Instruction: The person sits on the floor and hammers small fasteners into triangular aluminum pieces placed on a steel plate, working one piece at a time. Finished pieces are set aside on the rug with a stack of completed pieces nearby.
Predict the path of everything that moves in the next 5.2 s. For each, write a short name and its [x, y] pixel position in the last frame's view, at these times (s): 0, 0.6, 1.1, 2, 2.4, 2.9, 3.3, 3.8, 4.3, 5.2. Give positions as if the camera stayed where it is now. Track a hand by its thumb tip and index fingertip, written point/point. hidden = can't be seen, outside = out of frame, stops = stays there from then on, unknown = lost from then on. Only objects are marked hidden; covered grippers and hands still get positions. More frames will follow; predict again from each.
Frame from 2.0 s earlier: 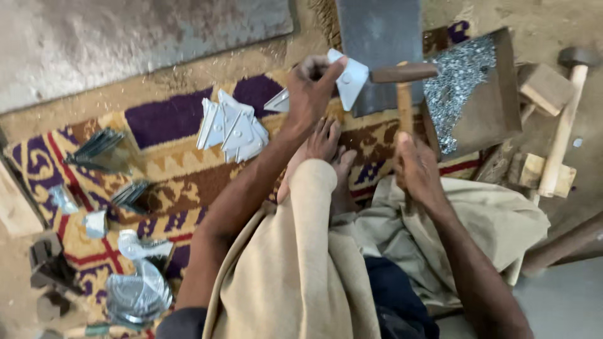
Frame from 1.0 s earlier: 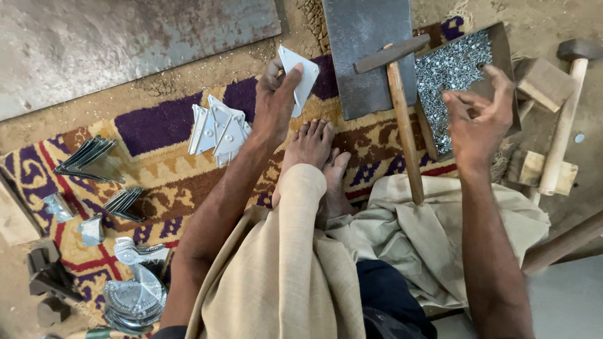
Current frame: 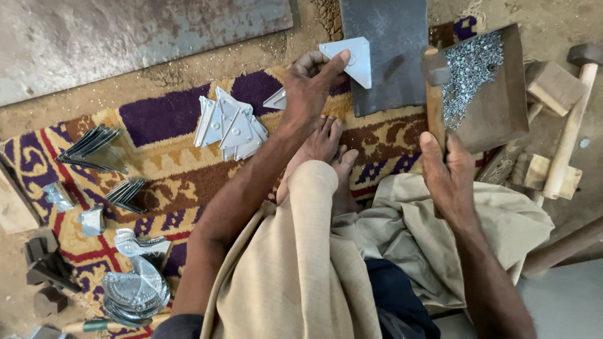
wooden-handled cross-peen hammer: [435, 104] [397, 111] [409, 113] [416, 92] [408, 93] [408, 93] [408, 93] [408, 93] [441, 97] [424, 112]
triangular aluminum piece: [351, 58] [353, 59] [351, 63] [326, 57] [248, 135] stops
triangular aluminum piece: [280, 100] [280, 100] [280, 100] [280, 100] [280, 100] [321, 91] [322, 78] [336, 73] [362, 86] [361, 88]
left hand: [341, 56]/[339, 59] [345, 58]/[339, 67] [347, 60]/[339, 69] [315, 52]/[313, 58] [256, 115]/[246, 108] [300, 109]/[291, 88] [301, 80]/[299, 74] [314, 79]/[315, 77] [342, 78]/[340, 78] [344, 80]/[343, 79]
right hand: [427, 137]/[428, 151] [409, 154]/[405, 160] [411, 146]/[411, 148] [412, 129]/[401, 152] [439, 111]/[441, 115] [459, 130]/[465, 129] [463, 109]/[463, 103] [378, 102]/[418, 70] [425, 134]/[421, 144] [423, 144]/[416, 152]

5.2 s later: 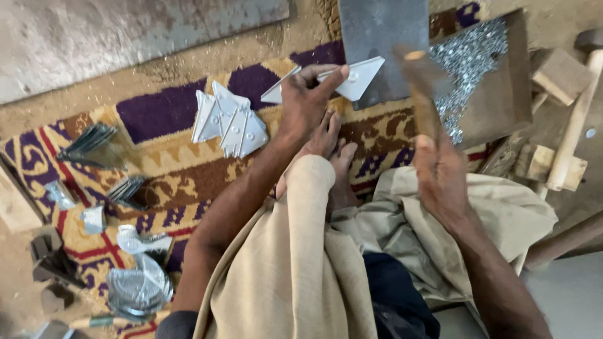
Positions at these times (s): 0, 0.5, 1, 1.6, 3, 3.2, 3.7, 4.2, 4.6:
wooden-handled cross-peen hammer: [424, 104] [422, 90] [405, 94] [517, 133] [413, 85] [413, 85] [413, 85] [420, 84] [424, 101]
triangular aluminum piece: [355, 79] [357, 78] [354, 77] [345, 72] [332, 90] [329, 90] [339, 79] [353, 76] [352, 77]
left hand: [342, 72]/[341, 71] [341, 69]/[338, 69] [340, 71]/[338, 71] [337, 63]/[335, 63] [336, 73]/[336, 64] [332, 69]/[331, 65] [327, 63]/[327, 59] [340, 55]/[341, 57] [342, 57]/[342, 57]
right hand: [423, 136]/[416, 145] [426, 133]/[415, 135] [418, 132]/[416, 130] [451, 152]/[440, 143] [463, 127]/[491, 111] [457, 119]/[501, 104] [367, 73]/[404, 27] [410, 125]/[418, 128] [423, 138]/[418, 154]

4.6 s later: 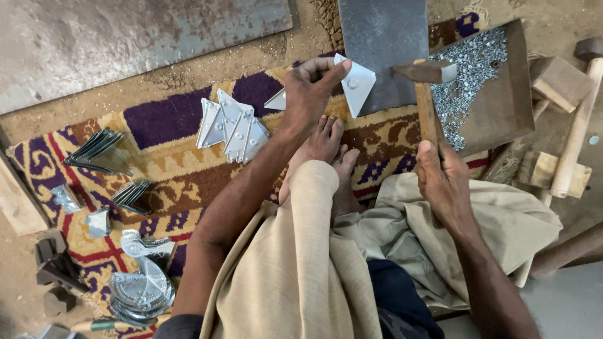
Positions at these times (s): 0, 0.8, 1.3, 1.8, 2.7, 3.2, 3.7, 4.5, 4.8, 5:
wooden-handled cross-peen hammer: [426, 108] [397, 107] [415, 110] [424, 110] [407, 100] [414, 82] stops
triangular aluminum piece: [355, 83] [354, 83] [356, 83] [358, 83] [355, 71] [331, 69] [328, 72] [323, 65] [325, 61] [337, 60]
left hand: [345, 65]/[344, 66] [347, 64]/[345, 66] [348, 64]/[346, 67] [348, 62]/[344, 68] [349, 53]/[341, 59] [326, 59]/[319, 51] [326, 63]/[321, 56] [315, 59]/[318, 55] [317, 58]/[318, 59] [329, 59]/[327, 61]
right hand: [425, 144]/[421, 160] [413, 148]/[412, 161] [421, 145]/[420, 149] [424, 143]/[419, 147] [419, 142]/[416, 146] [442, 110]/[444, 106] [456, 133]/[460, 134] [439, 93]/[464, 71] [371, 82]/[381, 42] [383, 99]/[416, 67]

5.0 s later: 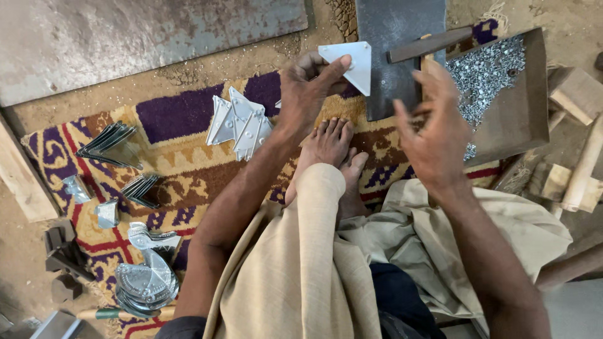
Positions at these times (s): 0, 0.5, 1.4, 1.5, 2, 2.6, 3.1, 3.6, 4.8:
wooden-handled cross-peen hammer: [428, 80] [453, 108] [411, 114] [427, 117] [413, 113] [564, 183] [512, 91] [428, 98] [431, 98]
triangular aluminum piece: [351, 63] [364, 60] [366, 60] [366, 61] [365, 59] [364, 60] [367, 76] [355, 75] [259, 145]
triangular aluminum piece: [288, 106] [288, 106] [288, 106] [288, 106] [288, 106] [288, 106] [288, 106] [288, 106] [321, 96]
left hand: [343, 62]/[341, 64] [355, 59]/[352, 61] [359, 60]/[351, 67] [360, 60]/[351, 69] [360, 56]/[350, 67] [357, 54]/[349, 68] [359, 64]/[355, 73] [344, 63]/[340, 74] [304, 94]/[300, 87]
right hand: [395, 104]/[432, 74] [442, 141]/[441, 159] [422, 156]/[424, 168] [431, 149]/[427, 173] [418, 154]/[418, 166] [511, 187]/[487, 176] [481, 149]/[456, 167] [424, 135]/[412, 156] [480, 145]/[488, 138]

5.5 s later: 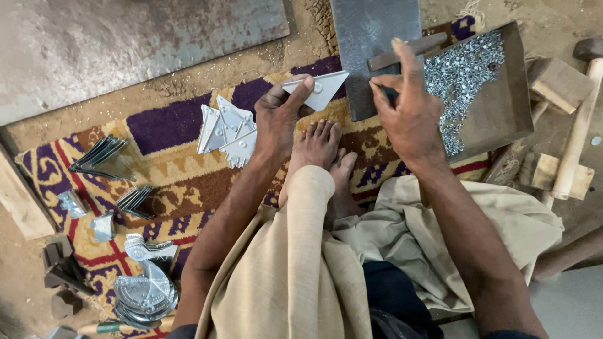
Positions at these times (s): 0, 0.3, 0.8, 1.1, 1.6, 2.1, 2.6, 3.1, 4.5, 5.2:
wooden-handled cross-peen hammer: [414, 89] [414, 89] [423, 113] [435, 119] [397, 110] [495, 101] [412, 100] [416, 99] [416, 99] [421, 96]
triangular aluminum piece: [319, 89] [337, 92] [347, 92] [347, 93] [346, 92] [348, 85] [343, 81] [330, 89] [326, 93] [342, 87]
left hand: [306, 82]/[310, 79] [322, 86]/[326, 84] [333, 82]/[336, 82] [335, 83]/[336, 83] [335, 82]/[336, 82] [336, 75]/[337, 76] [328, 76]/[329, 74] [325, 86]/[326, 73] [320, 73]/[321, 71] [335, 67]/[336, 69]
right hand: [372, 83]/[402, 42] [400, 113]/[445, 90] [426, 139]/[417, 160] [434, 153]/[423, 170] [414, 146]/[418, 140] [463, 144]/[451, 159] [410, 134]/[401, 158] [431, 82]/[435, 80] [438, 98]/[472, 72] [412, 129]/[429, 128]

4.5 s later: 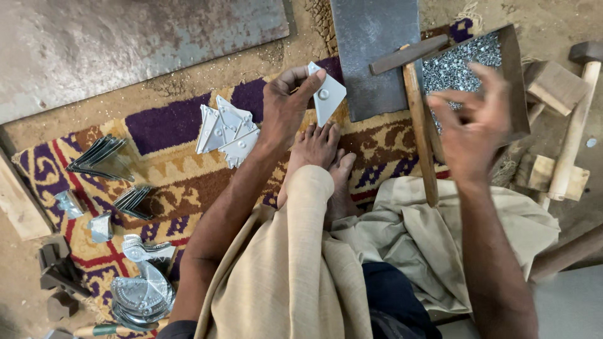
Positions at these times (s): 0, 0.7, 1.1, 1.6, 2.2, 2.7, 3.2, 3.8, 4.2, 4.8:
wooden-handled cross-peen hammer: [416, 102] [420, 97] [415, 113] [397, 109] [405, 109] [402, 105] [405, 101] stops
triangular aluminum piece: [326, 94] [342, 87] [345, 88] [347, 87] [350, 83] [350, 82] [298, 68] [303, 78] [307, 66] [335, 66]
left hand: [320, 74]/[320, 72] [334, 68]/[336, 70] [337, 68]/[337, 70] [339, 68]/[338, 69] [341, 66]/[339, 67] [334, 64]/[333, 68] [301, 50]/[301, 49] [318, 52]/[314, 45] [298, 70]/[301, 68] [322, 67]/[323, 67]
right hand: [437, 99]/[472, 74] [412, 131]/[428, 129] [415, 146]/[412, 159] [407, 149]/[407, 161] [398, 139]/[404, 147] [407, 138]/[407, 156] [442, 108]/[447, 99] [453, 123]/[452, 122] [445, 116]/[449, 111] [391, 107]/[422, 87]

